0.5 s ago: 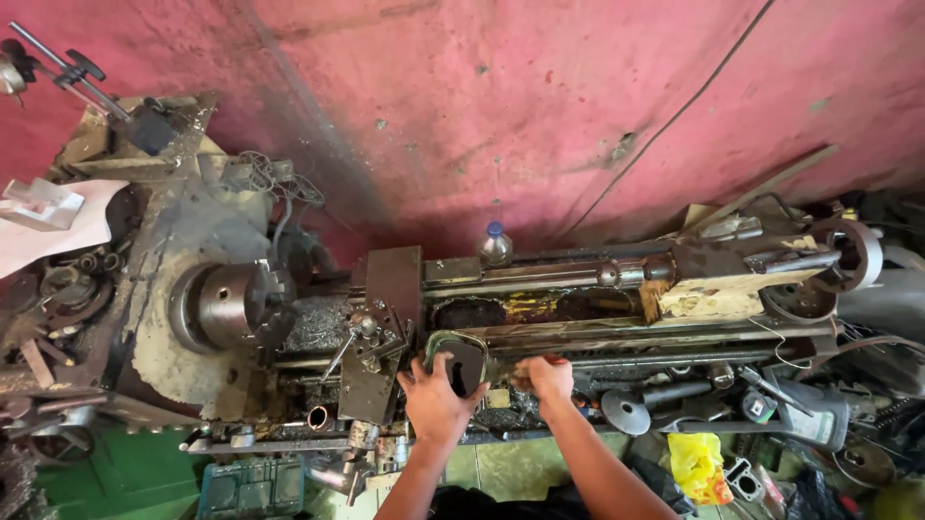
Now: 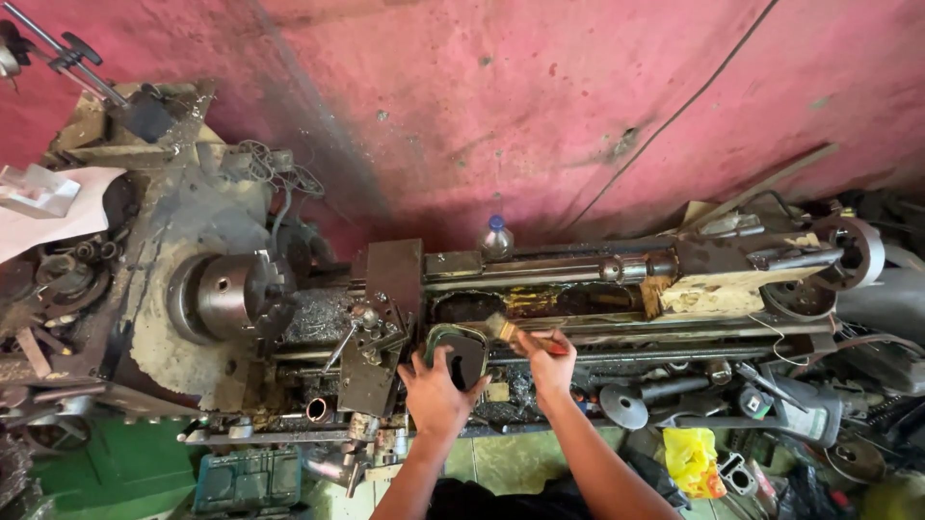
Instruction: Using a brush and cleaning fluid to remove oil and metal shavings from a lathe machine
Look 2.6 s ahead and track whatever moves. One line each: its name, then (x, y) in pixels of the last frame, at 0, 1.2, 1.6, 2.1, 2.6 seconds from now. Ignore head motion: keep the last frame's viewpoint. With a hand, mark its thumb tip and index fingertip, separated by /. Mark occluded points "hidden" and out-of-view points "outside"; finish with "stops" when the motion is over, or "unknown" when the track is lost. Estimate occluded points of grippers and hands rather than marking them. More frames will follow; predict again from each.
small paintbrush with red handle: (523, 337) (519, 358) (518, 365) (519, 362) (526, 357)
right hand: (519, 336)/(529, 336) (509, 353)/(519, 363) (505, 359)/(516, 367) (510, 358)/(514, 361) (518, 354)/(521, 354)

